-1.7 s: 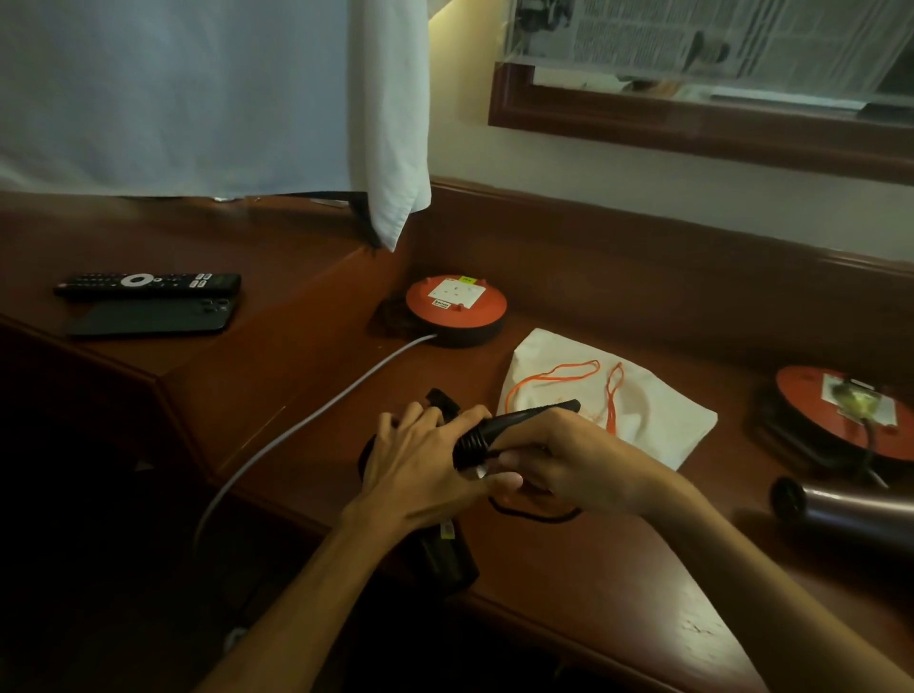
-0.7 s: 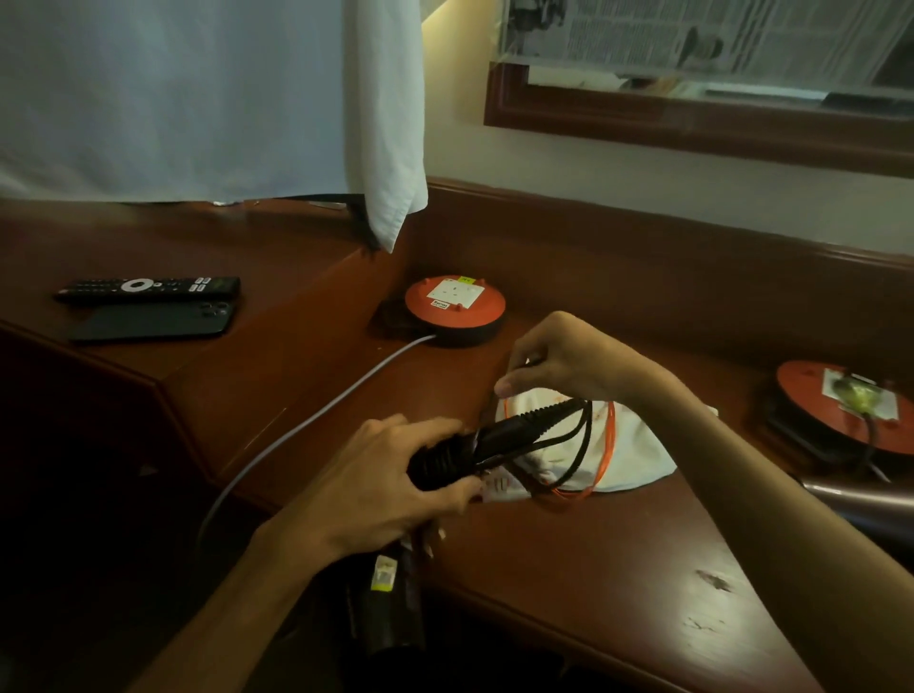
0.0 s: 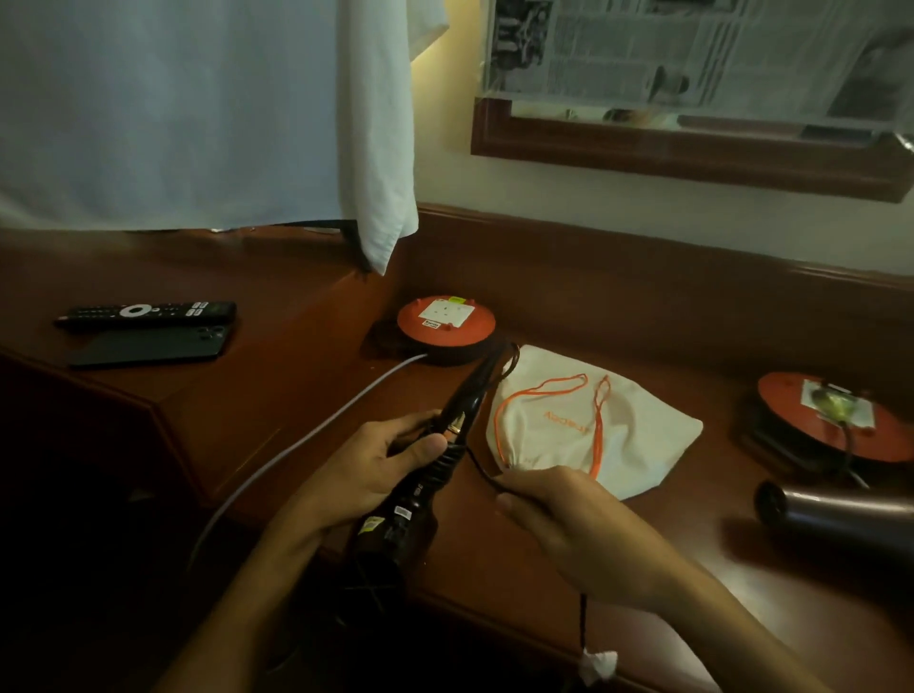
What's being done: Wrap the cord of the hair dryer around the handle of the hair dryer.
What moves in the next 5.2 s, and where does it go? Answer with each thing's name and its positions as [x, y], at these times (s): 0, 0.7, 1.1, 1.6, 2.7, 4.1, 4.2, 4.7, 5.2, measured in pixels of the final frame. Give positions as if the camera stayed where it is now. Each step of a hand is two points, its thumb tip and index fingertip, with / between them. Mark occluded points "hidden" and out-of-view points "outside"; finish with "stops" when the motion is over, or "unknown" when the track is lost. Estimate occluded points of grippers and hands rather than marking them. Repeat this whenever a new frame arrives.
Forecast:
black hair dryer: [404, 500] [422, 480] [430, 506] [432, 509] [415, 494] [425, 501] [426, 503] [414, 503] [431, 488]
left hand: [445, 440]/[459, 421] [492, 441]/[495, 427] [510, 477]/[513, 436] [515, 505]/[517, 462] [478, 439]/[493, 403] [530, 488]/[515, 458] [531, 484]/[518, 457] [487, 477]/[486, 419] [501, 430]/[487, 405]
right hand: [495, 496]/[501, 531] [528, 509]/[512, 514] [529, 503]/[519, 521] [524, 474]/[519, 489] [528, 464]/[507, 463] [499, 462]/[501, 459] [502, 460]/[523, 444] [517, 459]/[512, 468] [539, 474]/[509, 459]

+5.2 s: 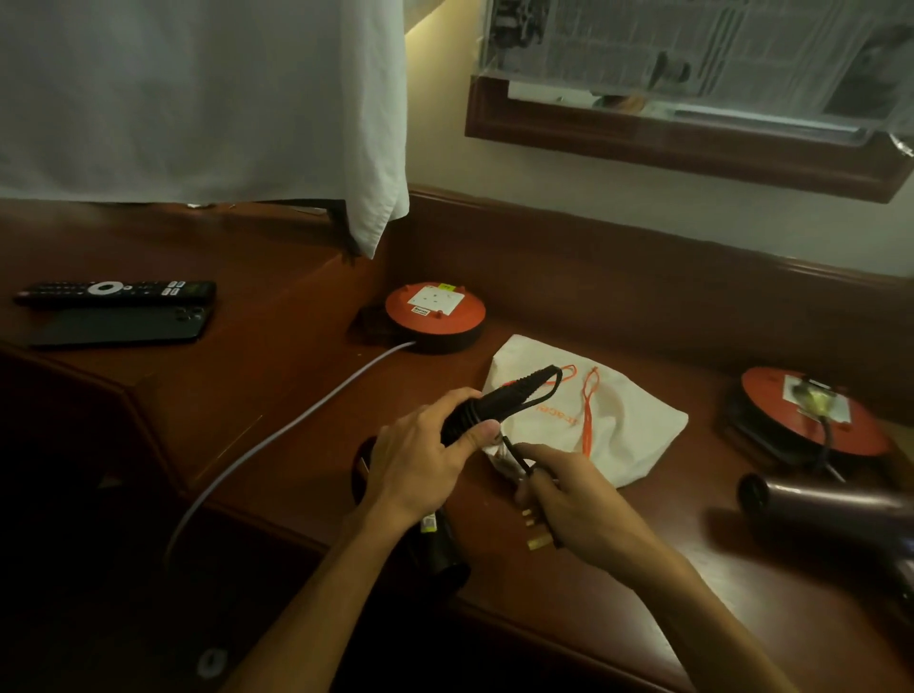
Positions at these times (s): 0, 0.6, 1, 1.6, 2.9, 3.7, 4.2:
black hair dryer: [421, 479] [440, 490] [456, 494] [454, 491] [470, 491] [493, 494] [497, 498]
left hand: [494, 421]/[479, 395] [527, 455]/[495, 400] [559, 462]/[506, 401] [543, 474]/[513, 407] [550, 450]/[520, 404] [565, 440]/[536, 404] [569, 443]/[548, 414]
right hand: [531, 465]/[501, 450] [543, 469]/[530, 450] [564, 449]/[559, 450] [594, 440]/[564, 441] [615, 435]/[581, 427] [632, 420]/[587, 412] [627, 414]/[596, 399]

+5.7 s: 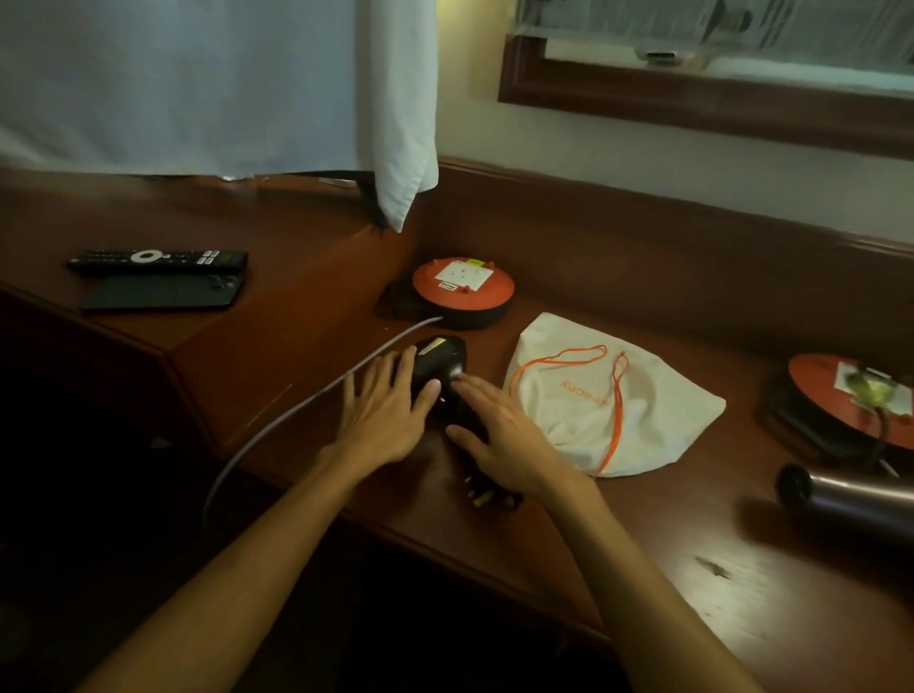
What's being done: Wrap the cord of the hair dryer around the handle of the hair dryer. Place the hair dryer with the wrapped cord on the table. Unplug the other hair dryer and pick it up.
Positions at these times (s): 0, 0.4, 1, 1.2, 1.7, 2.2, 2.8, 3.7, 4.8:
black hair dryer: [440, 389] [439, 363] [434, 349] stops
metallic brown hair dryer: [878, 503] [878, 503] [878, 503] [878, 503] [878, 503] [878, 503] [878, 503] [878, 503] [897, 513]
white drawstring bag: [604, 397] [604, 397] [601, 399] [610, 396] [616, 376] stops
left hand: [435, 380]/[409, 345] [436, 344]/[430, 312] [543, 370]/[549, 334] [582, 417]/[569, 388] [625, 365]/[604, 335] [850, 390]/[833, 357] [892, 397]/[868, 360] [866, 408]/[838, 353] [857, 496]/[845, 473]
right hand: [451, 424]/[454, 379] [428, 389]/[442, 354] [590, 409]/[616, 405] [619, 436]/[636, 428] [659, 395]/[681, 375] outside [911, 401]/[904, 384] [879, 359]/outside [906, 490]/outside

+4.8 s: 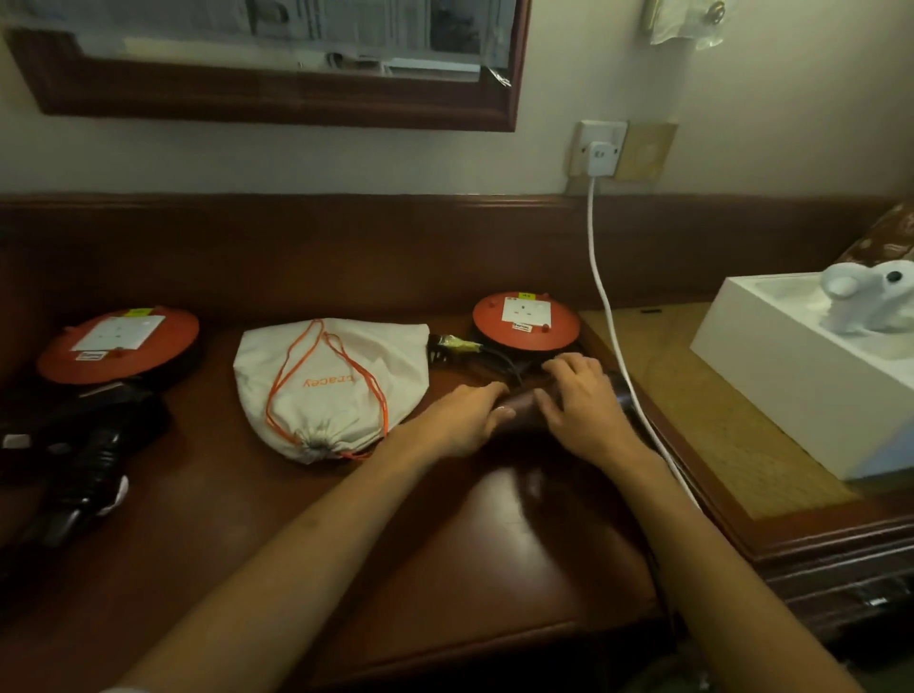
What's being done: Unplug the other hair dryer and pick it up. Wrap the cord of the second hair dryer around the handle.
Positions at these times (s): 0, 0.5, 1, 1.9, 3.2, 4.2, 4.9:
metallic brown hair dryer: [550, 407] [561, 403] [468, 477] [426, 469] [433, 508] [405, 537] [394, 514]
left hand: [512, 413]/[508, 395] [497, 425]/[500, 387] [493, 493]/[499, 448] [434, 457]/[432, 426] [459, 523]/[469, 466] [455, 556]/[488, 470] [425, 520]/[439, 465]
right hand: [536, 393]/[541, 366] [591, 470]/[610, 453] [516, 482]/[519, 415] [443, 510]/[436, 460] [526, 564]/[525, 563] [485, 531]/[476, 558] [437, 573]/[445, 598]

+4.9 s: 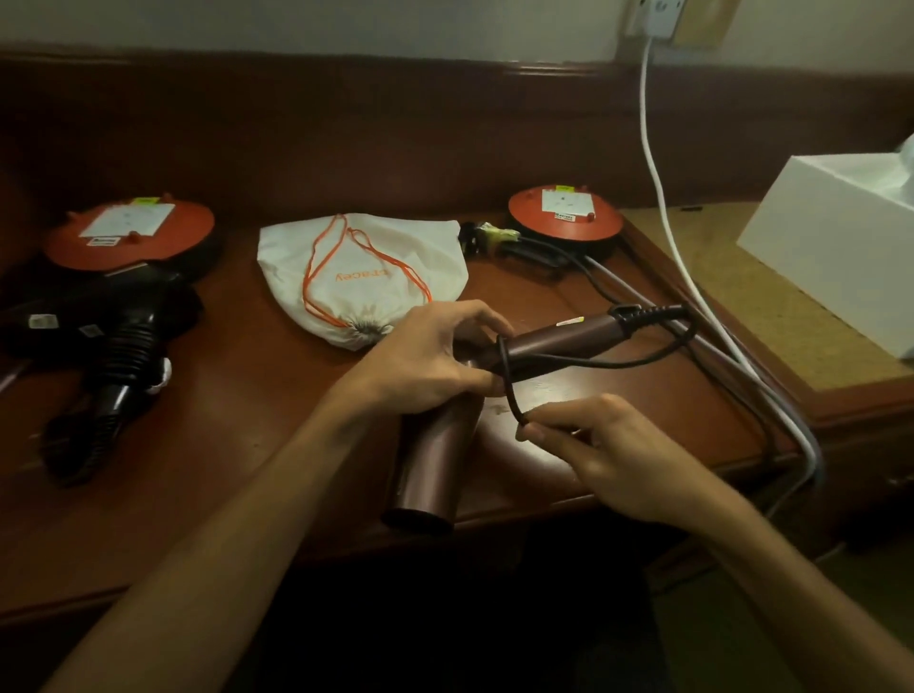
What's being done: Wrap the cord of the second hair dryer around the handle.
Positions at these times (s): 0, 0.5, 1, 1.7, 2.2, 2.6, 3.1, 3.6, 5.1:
metallic brown hair dryer: [460, 386] [461, 405] [467, 423] [461, 415] [451, 405] [441, 412] [454, 421] [443, 409] [440, 404]
left hand: [500, 385]/[511, 331] [513, 429]/[518, 350] [530, 437]/[565, 359] [525, 425]/[539, 368] [502, 414]/[516, 354] [519, 392]/[511, 369] [552, 434]/[523, 388] [552, 419]/[552, 353] [535, 413]/[521, 358]
right hand: [523, 429]/[528, 454] [555, 395]/[565, 397] [568, 383]/[561, 399] [567, 386]/[568, 410] [524, 430]/[509, 442] [570, 435]/[595, 417] [523, 372]/[553, 378] [531, 380]/[538, 409] [558, 402]/[562, 406]

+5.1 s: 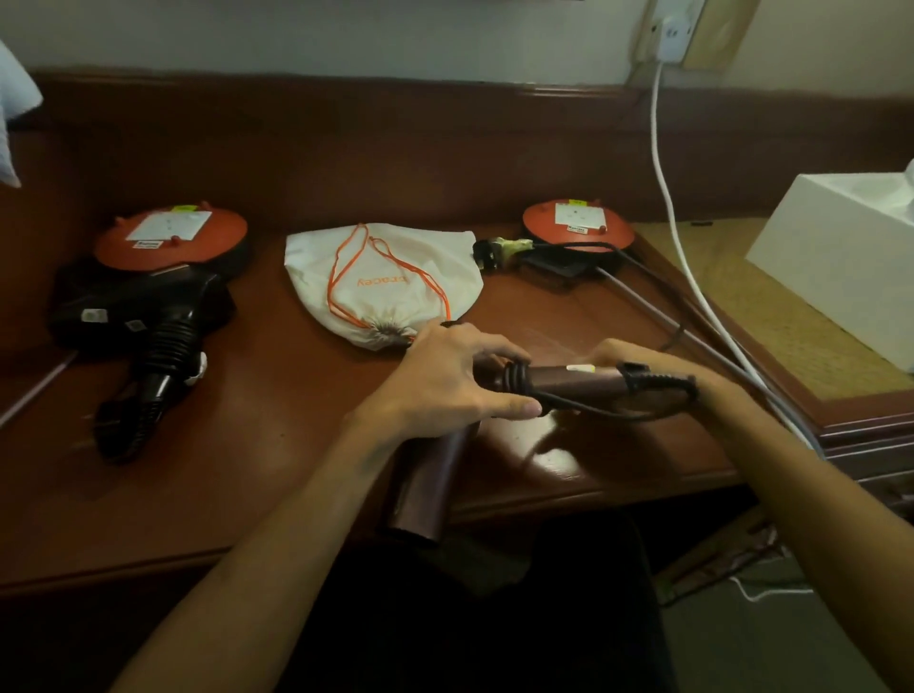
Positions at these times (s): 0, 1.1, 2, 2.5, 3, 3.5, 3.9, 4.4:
metallic brown hair dryer: [457, 400] [458, 408] [456, 388] [454, 385] [439, 376] [439, 379] [442, 400] [459, 401]
left hand: [548, 408]/[534, 359] [563, 413]/[566, 358] [529, 375]/[533, 348] [529, 366]/[525, 339] [493, 345]/[496, 314] [495, 347]/[498, 318] [529, 405]/[530, 362] [548, 396]/[540, 340]
right hand: [569, 403]/[572, 406] [570, 372]/[566, 384] [617, 414]/[593, 413] [546, 455]/[519, 440] [513, 413]/[512, 348] [528, 408]/[510, 367] [551, 382]/[578, 389] [548, 360]/[550, 379]

